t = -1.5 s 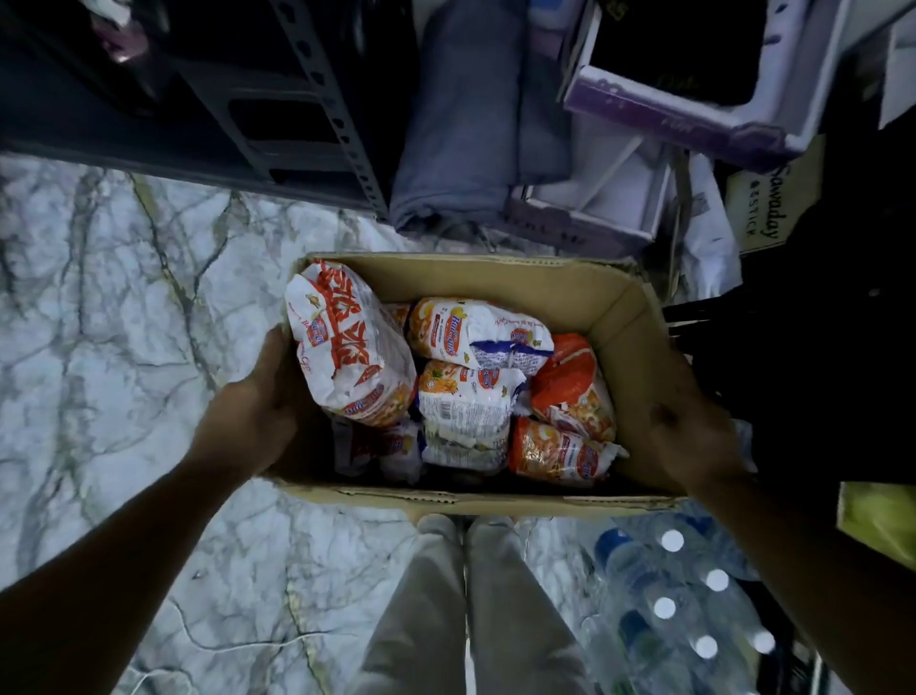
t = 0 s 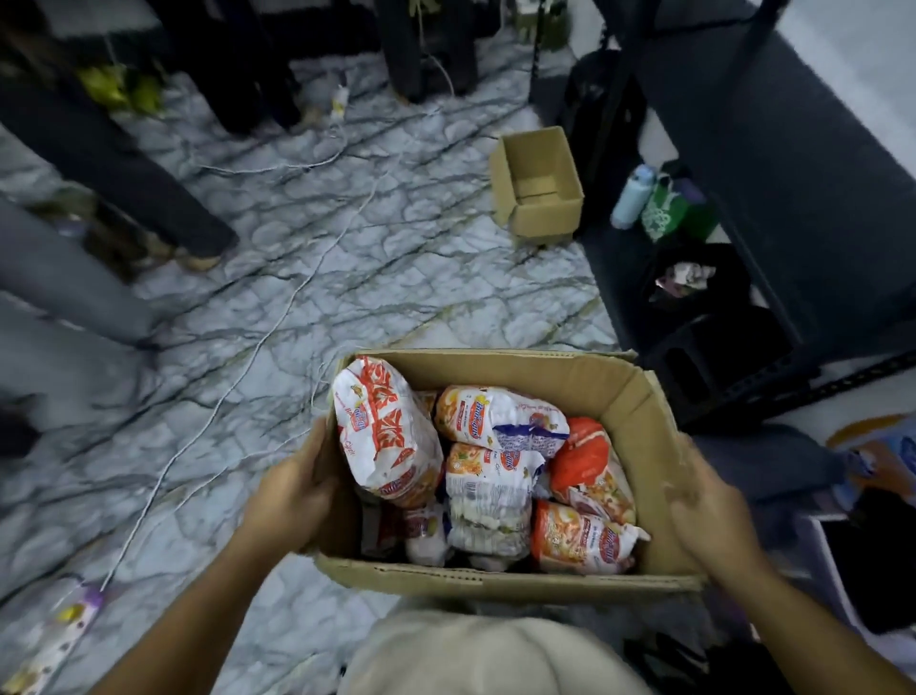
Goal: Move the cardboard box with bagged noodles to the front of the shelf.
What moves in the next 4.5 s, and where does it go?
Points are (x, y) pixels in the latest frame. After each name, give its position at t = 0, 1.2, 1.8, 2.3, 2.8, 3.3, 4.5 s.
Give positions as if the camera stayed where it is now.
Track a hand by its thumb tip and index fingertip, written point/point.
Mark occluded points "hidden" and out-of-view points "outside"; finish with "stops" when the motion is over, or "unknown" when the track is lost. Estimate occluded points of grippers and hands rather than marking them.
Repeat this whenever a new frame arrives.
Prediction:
large worn cardboard box: (501, 470) (326, 313) (332, 218) (361, 172) (427, 164) (471, 180) (553, 273)
red and white noodle pack: (386, 433) (214, 295) (239, 190) (294, 122) (397, 94) (477, 98) (563, 204)
white and purple noodle pack: (490, 499) (299, 324) (316, 214) (338, 162) (403, 146) (448, 148) (544, 253)
red and white noodle pack: (590, 470) (381, 289) (390, 194) (412, 170) (464, 191) (487, 221) (570, 318)
white and purple noodle pack: (501, 420) (299, 261) (319, 162) (362, 122) (446, 123) (500, 144) (586, 253)
left hand: (329, 484)/(328, 410) (141, 320)/(135, 265) (182, 185)/(180, 147) (240, 111)/(248, 80) (348, 62)/(374, 42) (436, 68)/(476, 51) (537, 177)/(552, 176)
right hand: (665, 486)/(678, 438) (433, 278)/(440, 240) (434, 180)/(441, 150) (443, 160)/(463, 135) (482, 198)/(516, 180) (480, 200)/(522, 206) (582, 310)/(615, 323)

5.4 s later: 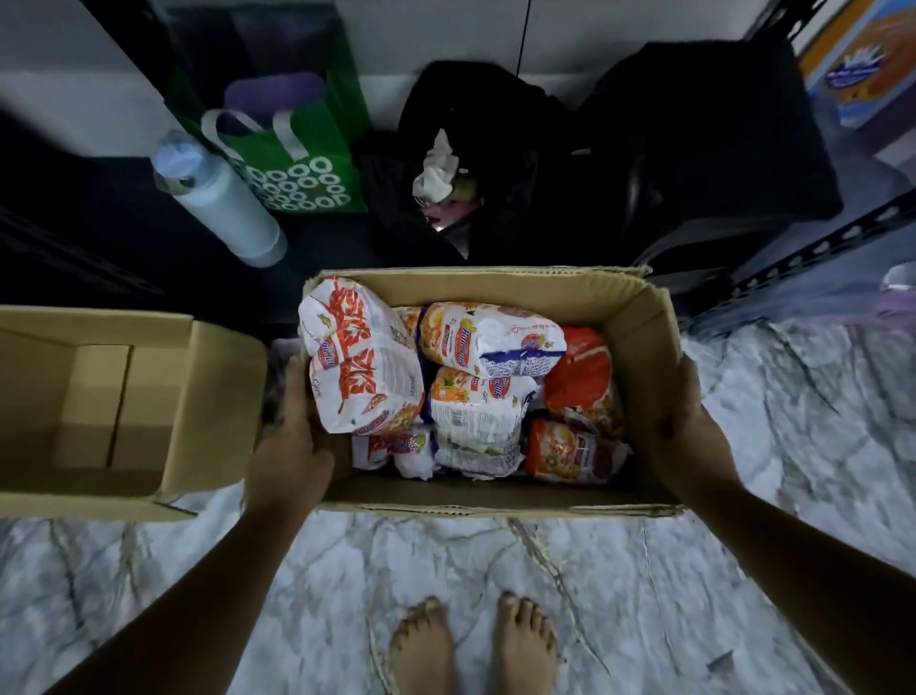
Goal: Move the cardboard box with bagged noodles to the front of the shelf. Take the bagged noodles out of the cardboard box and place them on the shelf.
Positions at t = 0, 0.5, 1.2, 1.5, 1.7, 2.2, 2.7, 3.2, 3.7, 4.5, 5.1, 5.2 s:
red and white noodle pack: (361, 357) (360, 357) (358, 355) (358, 355) (358, 355) (358, 355) (358, 355) (371, 360) (406, 356) (425, 343) (405, 337) (408, 335)
white and purple noodle pack: (477, 421) (479, 419) (475, 420) (475, 420) (475, 420) (475, 420) (475, 420) (472, 425) (540, 379) (577, 376) (541, 365) (535, 362)
left hand: (318, 445)/(291, 357) (319, 435)/(291, 367) (421, 504)/(411, 477) (439, 492)/(422, 488) (443, 490)/(421, 498) (449, 498)/(414, 498) (399, 455)/(406, 430) (396, 415)/(375, 346) (428, 356)/(395, 315) (440, 392)/(467, 324) (462, 383)/(417, 298) (473, 376)/(431, 286)
right hand: (651, 413)/(691, 357) (644, 415)/(675, 348) (507, 499)/(512, 457) (507, 495)/(523, 463) (505, 492)/(522, 469) (504, 486)/(544, 499) (464, 446)/(473, 439) (455, 424)/(495, 378) (534, 396)/(571, 322) (563, 379)/(629, 333) (520, 401)/(556, 311) (514, 394)/(555, 309)

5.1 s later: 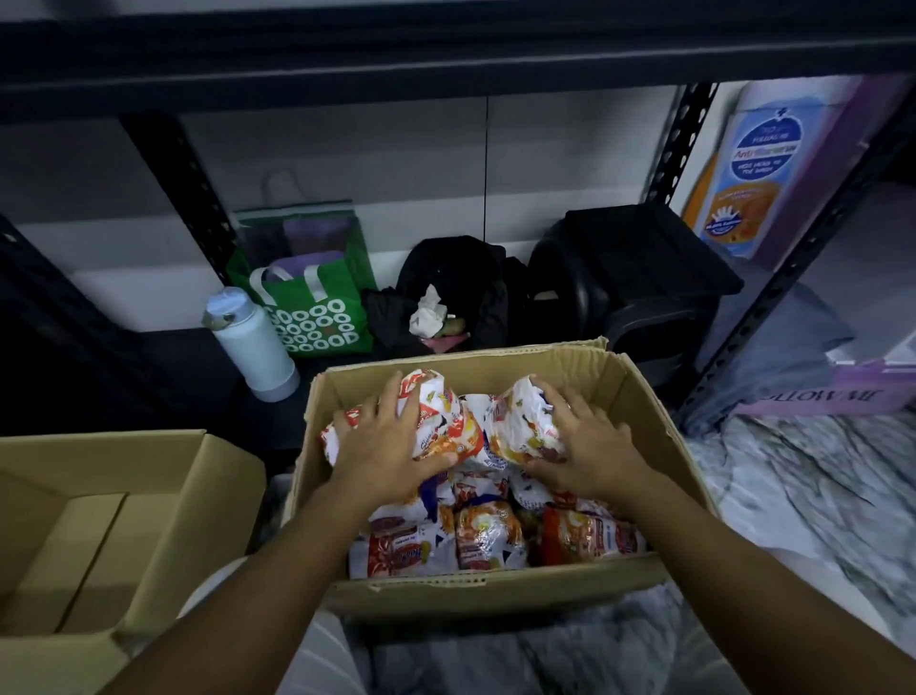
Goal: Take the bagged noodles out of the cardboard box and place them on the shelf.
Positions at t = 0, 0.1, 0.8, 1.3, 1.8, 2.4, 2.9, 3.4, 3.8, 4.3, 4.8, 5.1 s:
red and white noodle pack: (405, 427) (408, 423) (409, 436) (405, 438) (400, 421) outside outside outside outside outside outside outside
white and purple noodle pack: (532, 427) (527, 426) (532, 426) (563, 454) (577, 436) outside outside outside outside outside stops
left hand: (460, 451)/(414, 381) (470, 442)/(426, 365) (447, 444)/(420, 369) (448, 475)/(453, 401) (444, 453)/(444, 373) outside outside outside outside outside outside outside
right hand: (518, 463)/(535, 372) (512, 457)/(535, 372) (508, 419)/(516, 357) (558, 489)/(535, 419) (571, 458)/(549, 387) outside outside outside outside outside outside outside

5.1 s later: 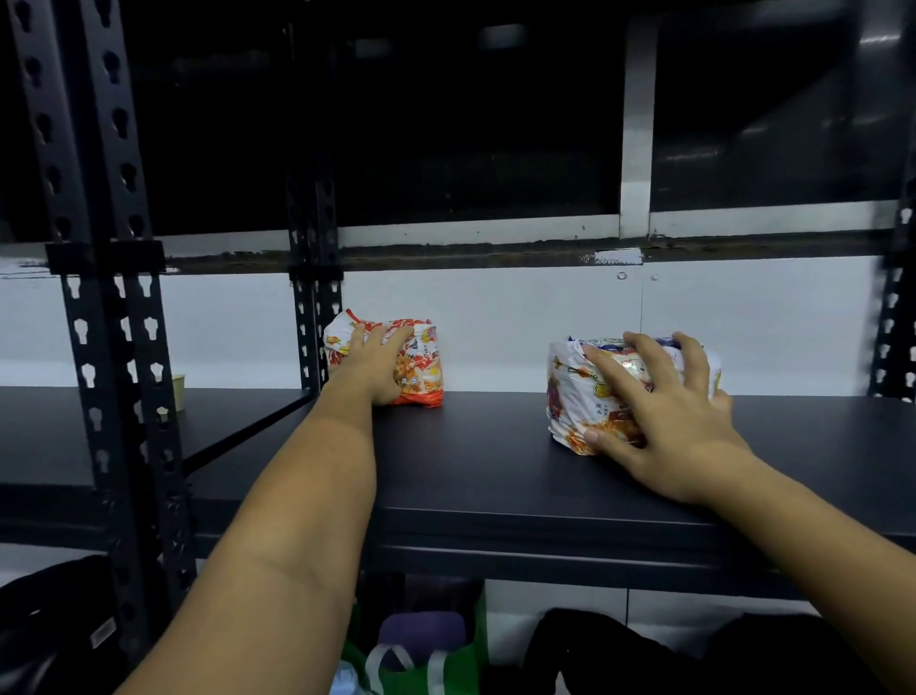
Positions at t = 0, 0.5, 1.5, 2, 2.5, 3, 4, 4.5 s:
white and purple noodle pack: (630, 397) (630, 397) (653, 395) (766, 407) (874, 413) (878, 390) (862, 364) (858, 357)
left hand: (396, 392)/(405, 326) (417, 357)/(408, 320) (622, 463)/(599, 442) (636, 477)/(606, 469) (762, 491)/(714, 457) (843, 475)/(745, 446) (850, 469)/(764, 426) (848, 468)/(764, 427)
right hand: (586, 431)/(594, 343) (587, 430)/(596, 342) (622, 419)/(615, 340) (772, 437)/(735, 355) (901, 436)/(859, 350) (908, 411)/(876, 341) (871, 388)/(833, 329) (817, 392)/(815, 341)

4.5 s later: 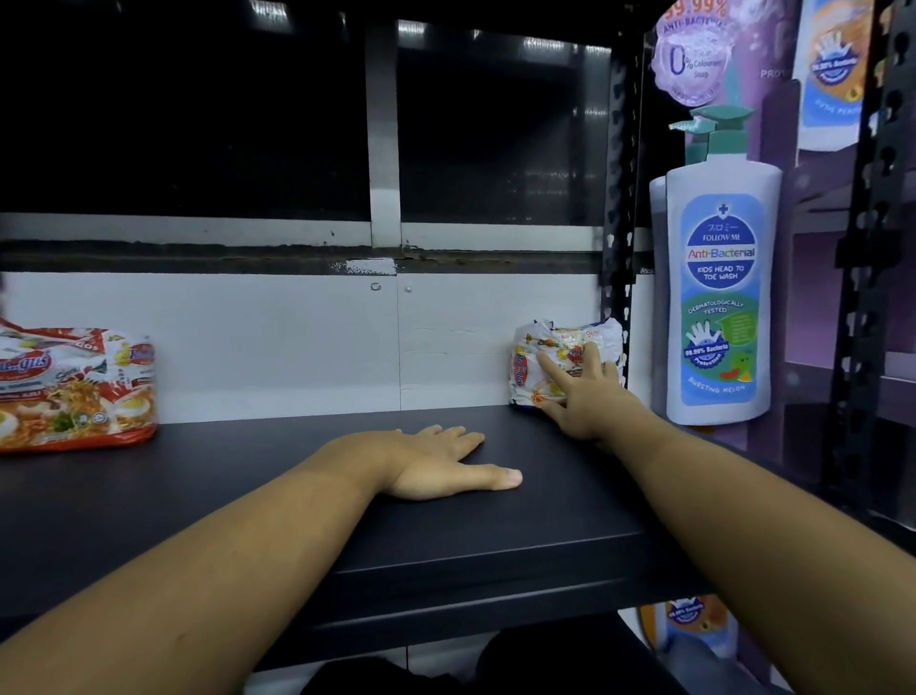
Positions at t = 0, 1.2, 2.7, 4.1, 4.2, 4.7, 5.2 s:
left hand: (515, 477)/(482, 438) (515, 471)/(477, 436) outside outside outside outside outside
right hand: (540, 399)/(540, 350) (524, 472)/(524, 479) outside outside outside outside outside

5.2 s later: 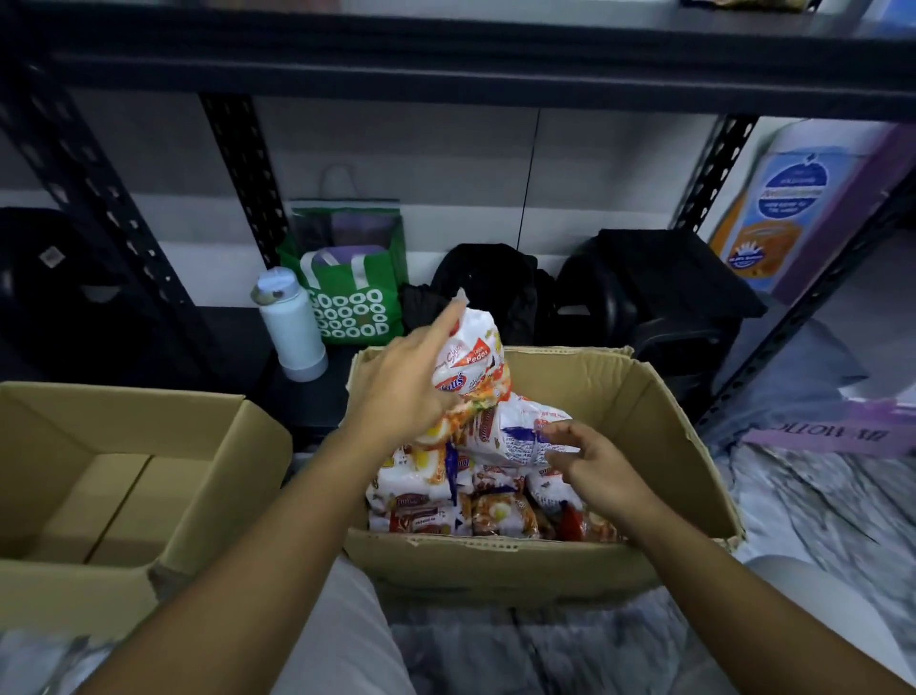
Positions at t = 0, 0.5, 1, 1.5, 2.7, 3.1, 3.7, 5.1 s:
red and white noodle pack: (455, 375) (420, 408) (419, 406) (420, 413) (444, 427) (444, 429) (460, 202) outside
white and purple noodle pack: (512, 431) (502, 427) (524, 455) (526, 465) (536, 445) (538, 445) (640, 235) outside
left hand: (461, 395)/(455, 290) (465, 435)/(451, 364) (458, 427)/(445, 361) (459, 438)/(447, 372) (488, 453)/(484, 396) (483, 450)/(479, 397) (506, 215)/(508, 105) outside
right hand: (550, 452)/(542, 435) (507, 473)/(517, 394) (566, 470)/(522, 444) (501, 469)/(536, 408) (522, 479)/(512, 422) (529, 469)/(516, 422) (622, 257)/(605, 167) outside

